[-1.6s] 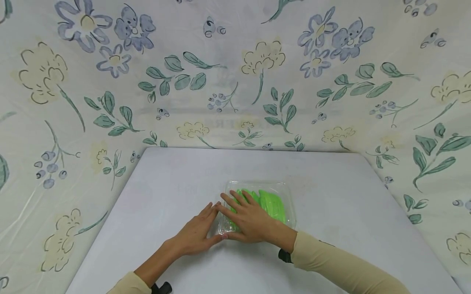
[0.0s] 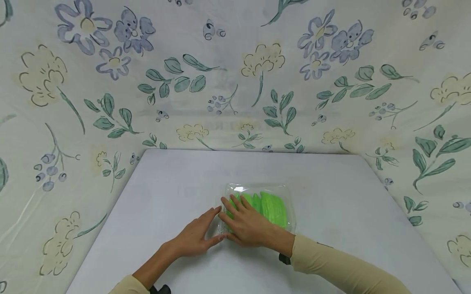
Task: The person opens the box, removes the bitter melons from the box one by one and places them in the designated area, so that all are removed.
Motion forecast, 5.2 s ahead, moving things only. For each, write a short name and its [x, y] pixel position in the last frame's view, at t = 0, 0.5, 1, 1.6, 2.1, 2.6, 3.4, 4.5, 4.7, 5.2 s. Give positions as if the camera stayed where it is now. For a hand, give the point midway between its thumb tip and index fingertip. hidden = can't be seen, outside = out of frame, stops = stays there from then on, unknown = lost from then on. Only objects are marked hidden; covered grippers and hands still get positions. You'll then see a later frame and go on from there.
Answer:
left hand: [218, 221] [218, 221] [218, 221] [217, 221] [218, 221] [217, 222] [214, 217] [274, 217] [277, 217] [286, 222]
right hand: [216, 225] [217, 225] [217, 224] [216, 224] [216, 224] [214, 224] [225, 222] [280, 219] [283, 222] [287, 226]

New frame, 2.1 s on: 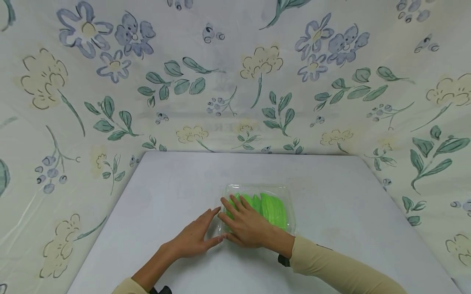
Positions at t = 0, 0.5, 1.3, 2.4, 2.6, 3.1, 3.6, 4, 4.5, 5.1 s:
left hand: [217, 222] [217, 223] [213, 218] [273, 217] [277, 217] [285, 222] [289, 224] stops
right hand: [216, 225] [214, 225] [224, 223] [279, 219] [283, 222] [287, 226] stops

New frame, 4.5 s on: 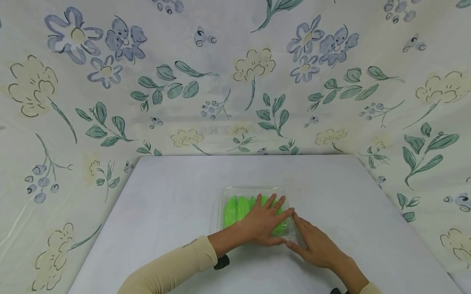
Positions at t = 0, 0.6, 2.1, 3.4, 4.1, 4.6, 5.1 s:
right hand: [285, 227] [285, 226] [289, 225] [288, 224] [290, 226] [287, 216] [288, 207]

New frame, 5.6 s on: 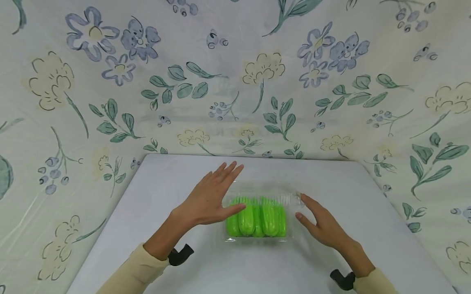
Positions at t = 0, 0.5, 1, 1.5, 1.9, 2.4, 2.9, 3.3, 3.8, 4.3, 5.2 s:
clear plastic clamshell box: [258, 212] [258, 208] [257, 205] stops
left hand: [239, 186] [212, 192] [217, 216] [222, 223] stops
right hand: [294, 204] [291, 193] [287, 180] [282, 177] [281, 177] [278, 181] [278, 186] [280, 185] [278, 187] [268, 204] [251, 224]

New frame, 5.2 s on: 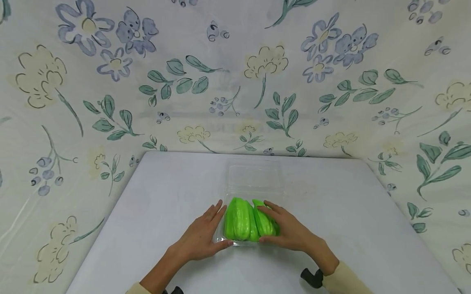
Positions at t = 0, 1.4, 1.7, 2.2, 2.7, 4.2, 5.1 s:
green bitter melon: [264, 220] [298, 196] [308, 197] [310, 209] [306, 212] stops
right hand: [253, 224] [287, 199] [297, 200] [299, 211] [295, 215] [273, 198] [237, 214]

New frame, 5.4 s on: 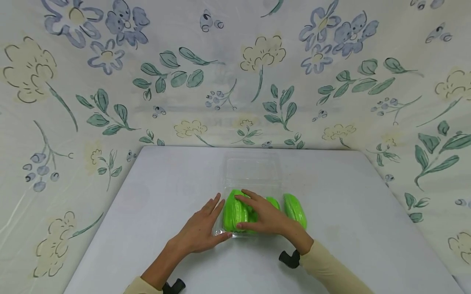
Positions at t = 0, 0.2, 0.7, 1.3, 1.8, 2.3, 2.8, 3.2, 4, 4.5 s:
green bitter melon: [240, 212] [240, 211] [242, 210] [243, 209] [258, 199] [285, 195] [301, 199] [308, 202] [310, 211] [309, 211]
right hand: [231, 212] [231, 212] [233, 211] [234, 211] [251, 201] [278, 198] [293, 200] [301, 202] [302, 212] [302, 210]

